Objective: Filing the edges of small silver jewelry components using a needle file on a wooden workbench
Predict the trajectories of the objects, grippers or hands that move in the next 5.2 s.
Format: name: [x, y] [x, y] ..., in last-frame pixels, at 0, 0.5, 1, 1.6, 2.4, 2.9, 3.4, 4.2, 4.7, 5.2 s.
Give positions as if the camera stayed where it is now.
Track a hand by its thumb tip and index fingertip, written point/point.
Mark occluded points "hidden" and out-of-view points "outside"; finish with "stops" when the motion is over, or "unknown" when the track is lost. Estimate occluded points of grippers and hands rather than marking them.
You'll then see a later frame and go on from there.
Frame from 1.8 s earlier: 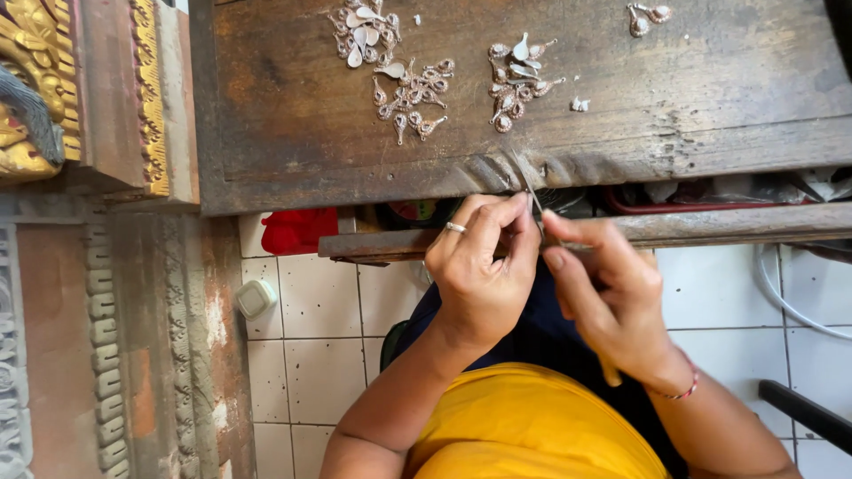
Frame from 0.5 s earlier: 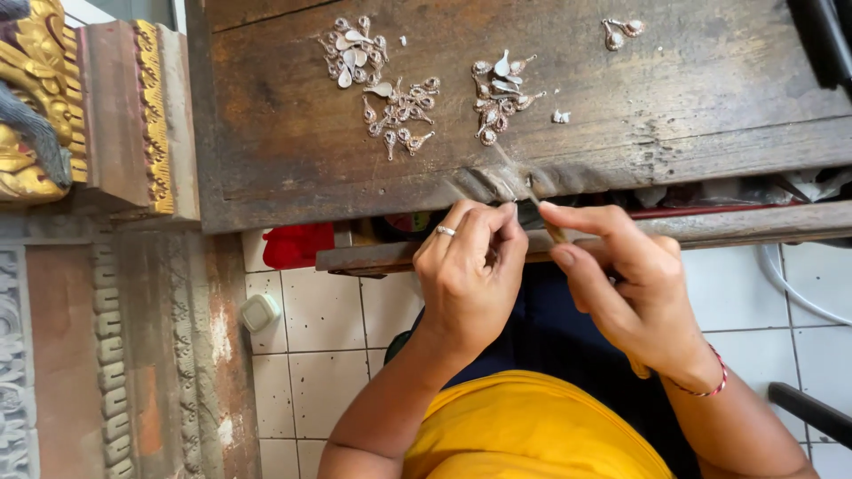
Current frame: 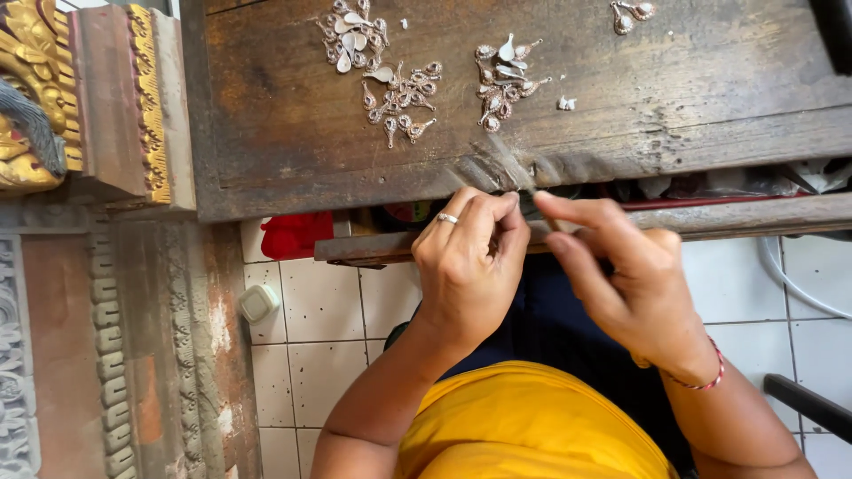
needle file with yellow handle: [556, 229] [549, 213] [608, 243] [594, 220] [603, 238] [609, 242] [612, 228] [608, 243] [607, 242] [615, 243]
small silver teardrop jewelry piece: [516, 193] [519, 192] [526, 196] [529, 206] [546, 233] [553, 238] [552, 232] [551, 239] stops
left hand: [507, 198]/[511, 210] [514, 203]/[516, 214] [519, 218]/[524, 200] [523, 225]/[527, 213] [545, 240]/[547, 226] [552, 246]/[553, 233] [555, 244]/[549, 226] [528, 235]/[539, 229] [533, 240]/[541, 235] [547, 251]/[548, 238]
right hand: [562, 245]/[551, 202] [560, 236]/[548, 198] [599, 257]/[611, 220] [589, 236]/[587, 187] [566, 241]/[566, 234] [573, 241]/[573, 235] [570, 230]/[563, 227] [552, 246]/[563, 233] [565, 245]/[566, 239] [568, 241]/[570, 238]

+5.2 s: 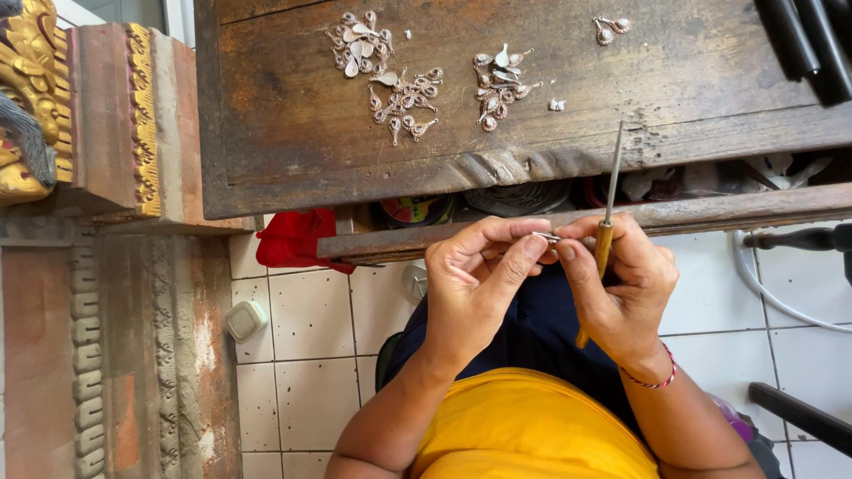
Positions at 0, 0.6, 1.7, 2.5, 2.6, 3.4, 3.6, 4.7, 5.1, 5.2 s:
needle file with yellow handle: [604, 234] [587, 256] [589, 224] [571, 213] [575, 203] [564, 266] [553, 243] [566, 218] [589, 197] [586, 221]
small silver teardrop jewelry piece: [547, 237] [539, 232] [535, 229] [534, 209] [534, 204] [516, 187] stops
left hand: [542, 241]/[543, 230] [535, 243]/[531, 228] [537, 235]/[538, 237] [526, 218]/[528, 221] [520, 215]/[520, 226] [503, 201]/[504, 217] stops
right hand: [561, 234]/[562, 231] [558, 250]/[555, 237] [557, 227]/[552, 229] [554, 213]/[562, 211] [557, 208]/[561, 189] [564, 283]/[555, 242] [558, 260]/[545, 226] [571, 253]/[563, 215] [589, 216]/[586, 174] [584, 243]/[581, 199]

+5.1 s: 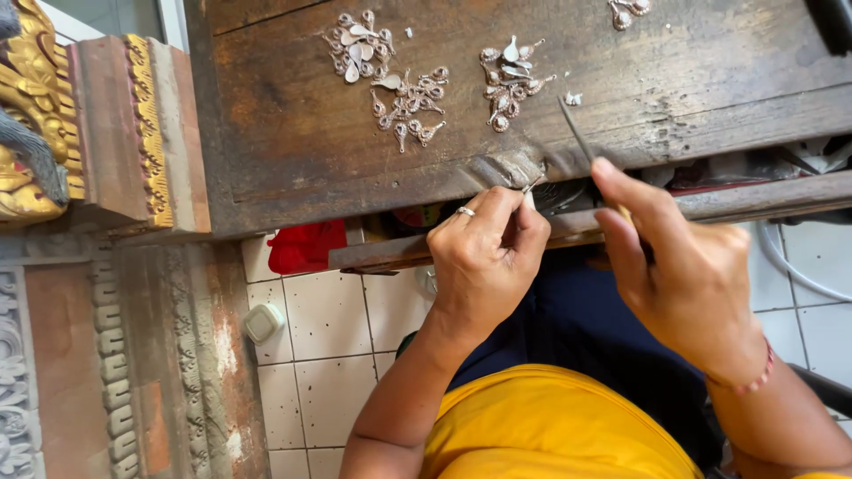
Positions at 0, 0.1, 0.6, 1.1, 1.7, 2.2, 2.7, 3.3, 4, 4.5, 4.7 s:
needle file with yellow handle: [610, 193] [607, 219] [565, 233] [578, 250] [592, 211] [593, 226] [571, 273] [570, 268] [594, 206] [604, 238] [596, 260]
small silver teardrop jewelry piece: [530, 186] [531, 185] [534, 189] [532, 185] [545, 215] [539, 214] [534, 190] [531, 189] [548, 213] [532, 184] [535, 184]
left hand: [521, 200]/[520, 219] [522, 199]/[519, 220] [518, 202]/[519, 222] [517, 199]/[521, 214] [541, 230]/[537, 246] [534, 219]/[539, 233] [523, 191]/[528, 221] [524, 196]/[528, 223] [543, 230]/[544, 236] [529, 197]/[529, 212] [531, 197]/[529, 211]
right hand: [610, 213]/[605, 170] [605, 241]/[601, 197] [579, 269]/[564, 229] [583, 279]/[571, 239] [572, 206]/[570, 202] [573, 236]/[573, 197] [577, 272]/[561, 238] [571, 272]/[556, 240] [559, 213]/[563, 217] [590, 242]/[601, 187] [593, 263]/[585, 223]

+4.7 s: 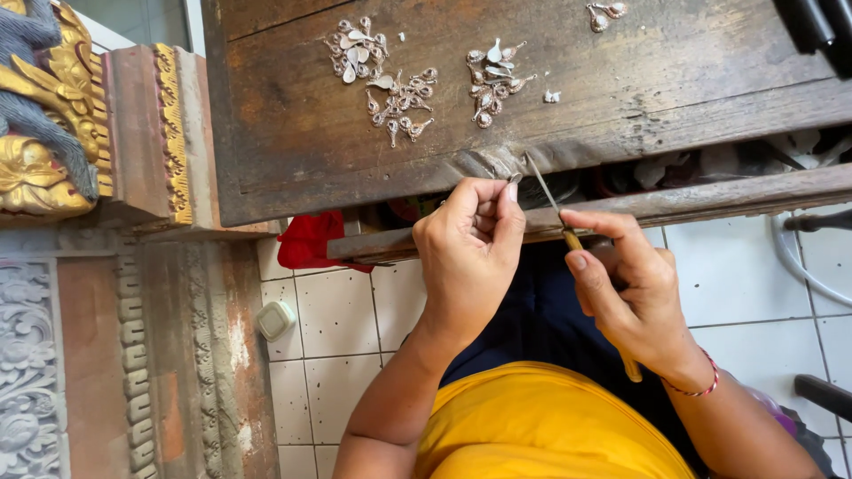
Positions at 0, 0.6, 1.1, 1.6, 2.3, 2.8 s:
needle file with yellow handle: [578, 253] [561, 246] [596, 218] [593, 246] [591, 239] [588, 239]
small silver teardrop jewelry piece: [515, 178] [514, 176] [525, 210] [542, 250] stops
left hand: [511, 191]/[510, 204] [506, 190]/[504, 207] [518, 218]/[518, 230] [532, 255]/[535, 261] [535, 254]/[533, 247] [533, 249]/[530, 238]
right hand: [575, 256]/[568, 218] [558, 250]/[544, 220] [560, 224]/[555, 181] [552, 252]/[546, 239] [555, 246]/[551, 239] [551, 245]/[546, 239]

